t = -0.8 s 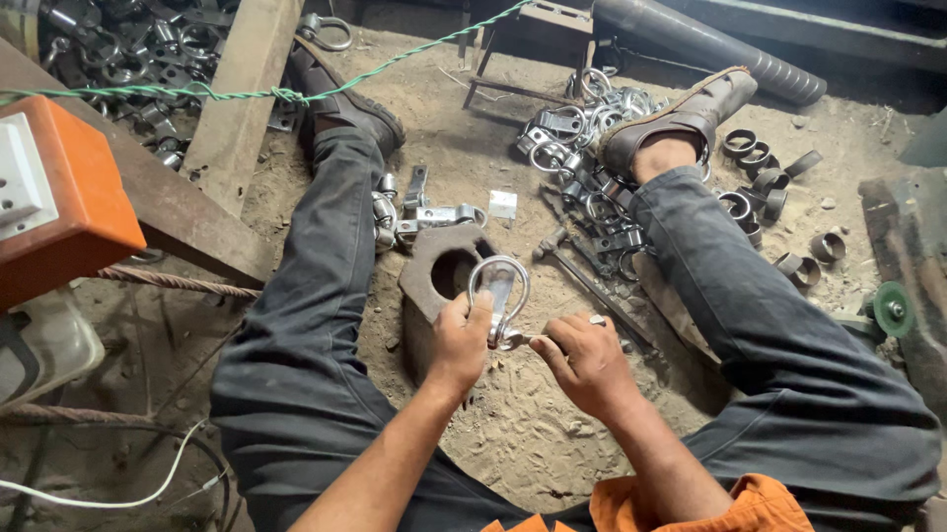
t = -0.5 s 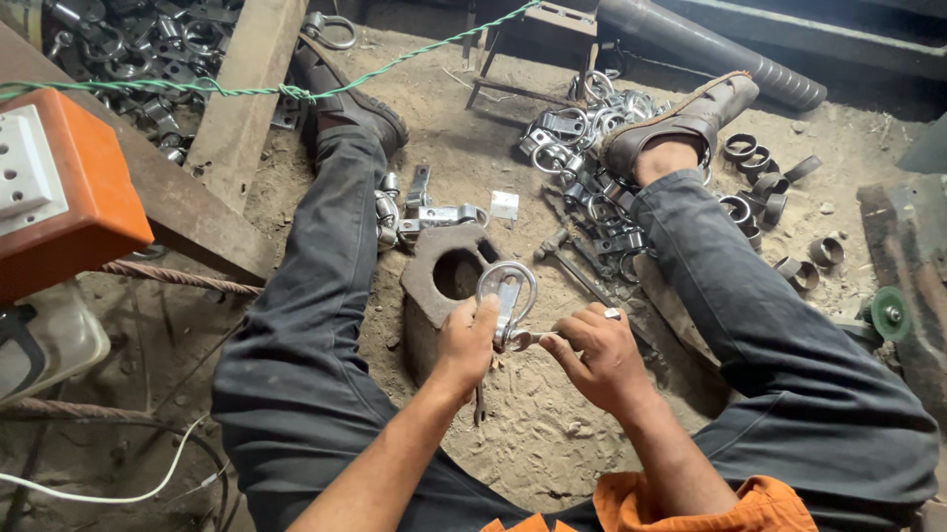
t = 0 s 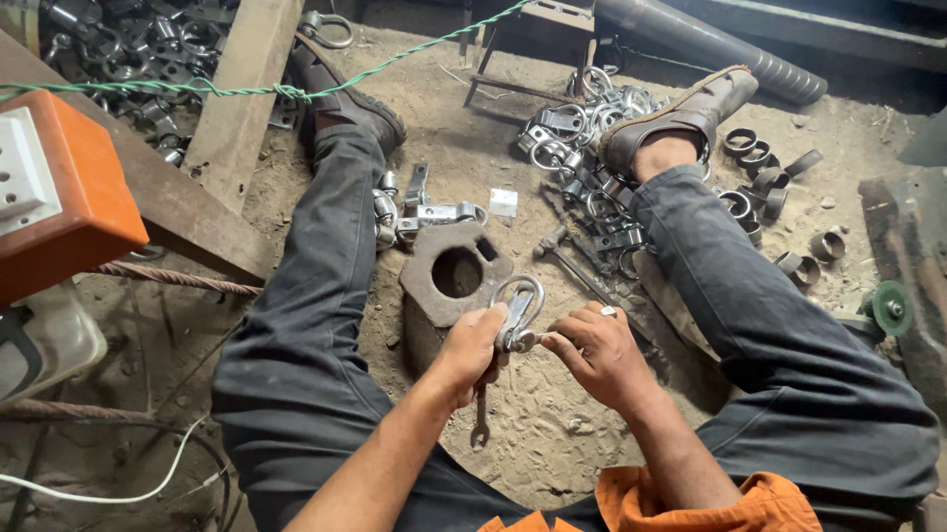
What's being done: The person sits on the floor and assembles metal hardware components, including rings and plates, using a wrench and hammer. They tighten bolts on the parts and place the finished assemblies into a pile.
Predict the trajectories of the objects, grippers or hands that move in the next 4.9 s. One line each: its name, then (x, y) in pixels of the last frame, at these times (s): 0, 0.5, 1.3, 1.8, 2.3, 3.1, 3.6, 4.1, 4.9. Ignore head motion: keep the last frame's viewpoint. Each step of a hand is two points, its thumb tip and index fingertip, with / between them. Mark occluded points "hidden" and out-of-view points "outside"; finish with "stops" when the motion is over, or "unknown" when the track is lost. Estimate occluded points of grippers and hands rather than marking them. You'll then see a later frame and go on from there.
shiny metal ring and plate assembly: (516, 313) (518, 320) (497, 297) (519, 321) (529, 328) (501, 313) (500, 301) (485, 331) (502, 337)
dark open-ended wrench: (481, 409) (484, 407) (481, 393) (477, 406) (498, 421) (485, 384) (527, 440) stops
left hand: (499, 306)/(511, 332) (499, 312)/(511, 334) (473, 292)/(493, 316) (502, 316)/(512, 337) (509, 323)/(518, 347) (484, 307)/(504, 322) (449, 273)/(479, 267) (436, 280)/(473, 276) (476, 319)/(528, 321)
right hand: (544, 342)/(551, 340) (539, 347)/(561, 348) (530, 338)/(534, 364) (538, 331)/(543, 279) (542, 326)/(554, 274) (543, 340)/(549, 335) (535, 349)/(528, 360) (519, 371)/(520, 383) (555, 351)/(539, 319)

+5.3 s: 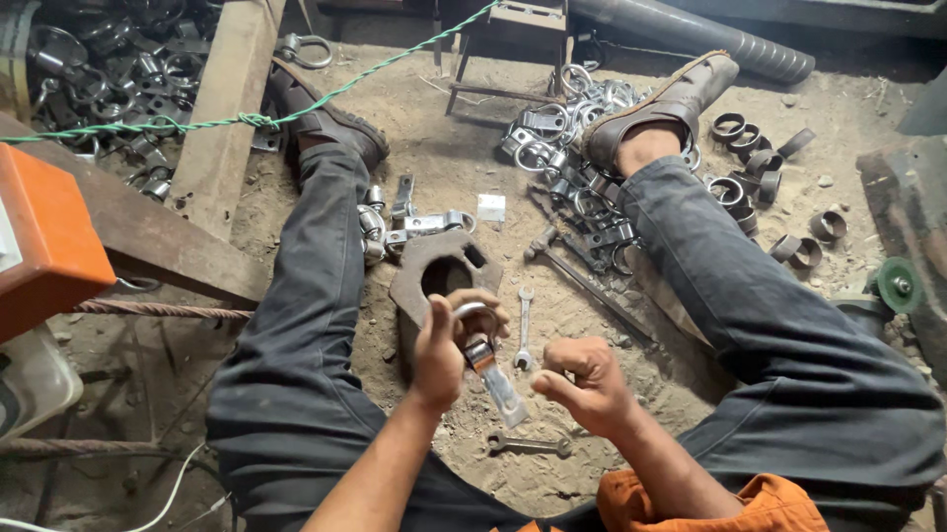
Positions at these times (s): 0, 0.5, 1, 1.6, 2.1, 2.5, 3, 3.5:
shiny metal ring and plate assembly: (481, 355) (479, 345) (477, 346) (518, 315) (506, 318) (491, 324) (477, 309) (469, 315)
left hand: (431, 302)/(493, 308) (408, 286)/(470, 289) (402, 284)/(468, 284) (475, 298)/(493, 302) (474, 306)/(513, 301) (452, 302)/(505, 303) (441, 292)/(473, 268) (433, 293)/(483, 281)
right hand: (531, 375)/(554, 382) (497, 387)/(504, 360) (506, 376)/(509, 392) (559, 331)/(544, 341) (532, 340)/(523, 354) (512, 353)/(517, 372) (610, 312)/(560, 333) (538, 329)/(512, 332)

